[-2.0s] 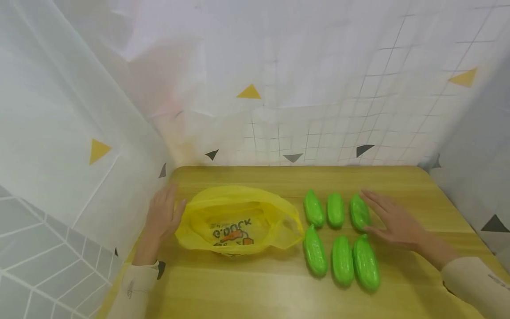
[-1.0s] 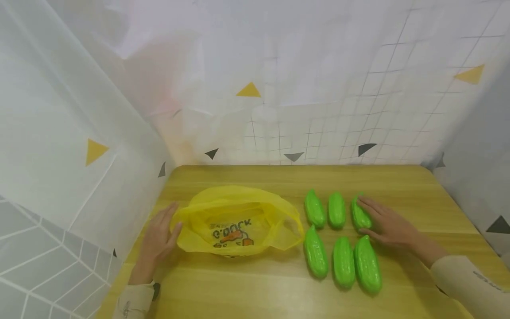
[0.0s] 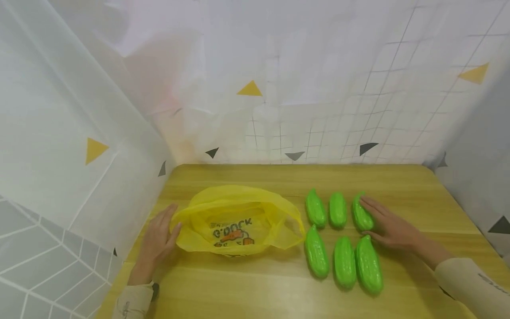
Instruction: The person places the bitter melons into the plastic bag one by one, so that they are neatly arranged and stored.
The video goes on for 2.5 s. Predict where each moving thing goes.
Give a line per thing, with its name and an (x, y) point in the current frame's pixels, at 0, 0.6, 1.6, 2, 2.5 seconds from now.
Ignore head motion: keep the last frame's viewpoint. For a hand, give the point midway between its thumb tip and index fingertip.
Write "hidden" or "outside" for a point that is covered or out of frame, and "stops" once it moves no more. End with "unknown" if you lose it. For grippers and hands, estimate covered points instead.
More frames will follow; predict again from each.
small green bitter melon: (362, 213) (362, 212) (364, 205) (363, 185) (344, 174)
right hand: (368, 218) (368, 218) (370, 209) (369, 190) (350, 181)

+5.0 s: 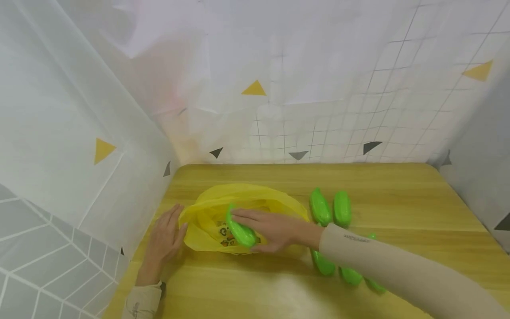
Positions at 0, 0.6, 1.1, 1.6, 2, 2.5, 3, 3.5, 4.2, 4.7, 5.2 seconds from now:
small green bitter melon: (241, 229) (234, 220) (232, 218) (227, 232) (232, 221) stops
right hand: (246, 234) (238, 223) (236, 222) (232, 235) (235, 224) (234, 224) (236, 219) (236, 224) (237, 225) (237, 224) (235, 228)

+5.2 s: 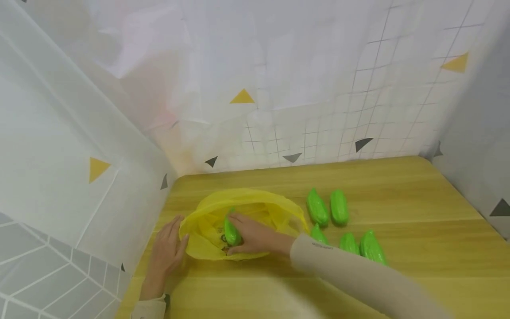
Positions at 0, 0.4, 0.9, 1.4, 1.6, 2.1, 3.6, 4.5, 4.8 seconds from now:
right hand: (232, 234) (231, 237) (243, 221) (262, 206) (278, 197) (320, 186) (345, 212) stops

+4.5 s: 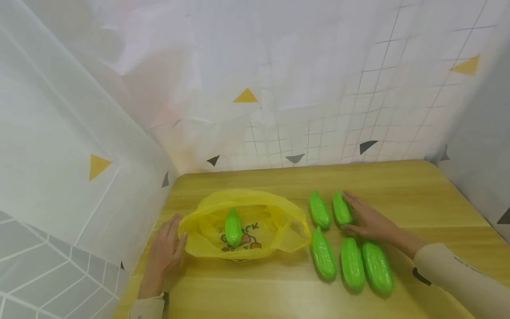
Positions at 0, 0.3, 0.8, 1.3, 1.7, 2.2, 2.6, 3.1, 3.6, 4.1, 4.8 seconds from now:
small green bitter melon: (342, 208) (341, 209) (342, 208) (342, 206) (337, 203) (323, 191) (304, 189) (286, 194) (261, 216) (252, 233) (247, 223)
right hand: (348, 212) (347, 212) (347, 212) (348, 209) (344, 206) (330, 194) (311, 191) (292, 198) (267, 219) (258, 236) (251, 224)

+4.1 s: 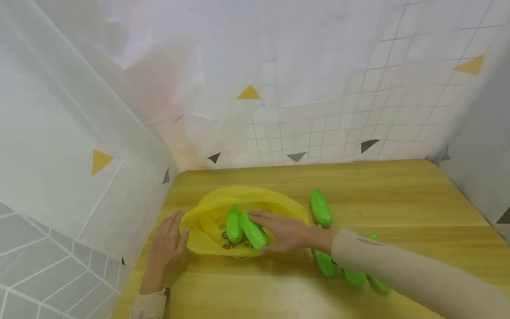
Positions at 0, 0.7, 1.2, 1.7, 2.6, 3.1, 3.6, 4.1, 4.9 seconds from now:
small green bitter melon: (253, 230) (248, 220) (246, 220) (248, 221) stops
right hand: (259, 234) (252, 222) (249, 221) (252, 221) (251, 222) (252, 221) (252, 221) (247, 219) (270, 200)

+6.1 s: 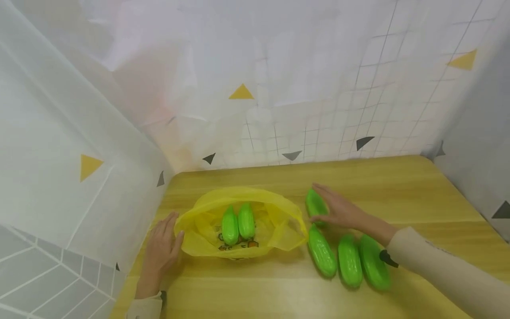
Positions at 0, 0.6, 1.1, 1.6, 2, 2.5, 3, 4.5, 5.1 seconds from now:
small green bitter melon: (316, 206) (316, 209) (316, 208) (316, 208) (317, 209) (317, 207) (316, 206) (315, 201) (304, 189)
right hand: (317, 203) (316, 208) (320, 208) (321, 208) (325, 210) (324, 210) (321, 210) (319, 203) (308, 191)

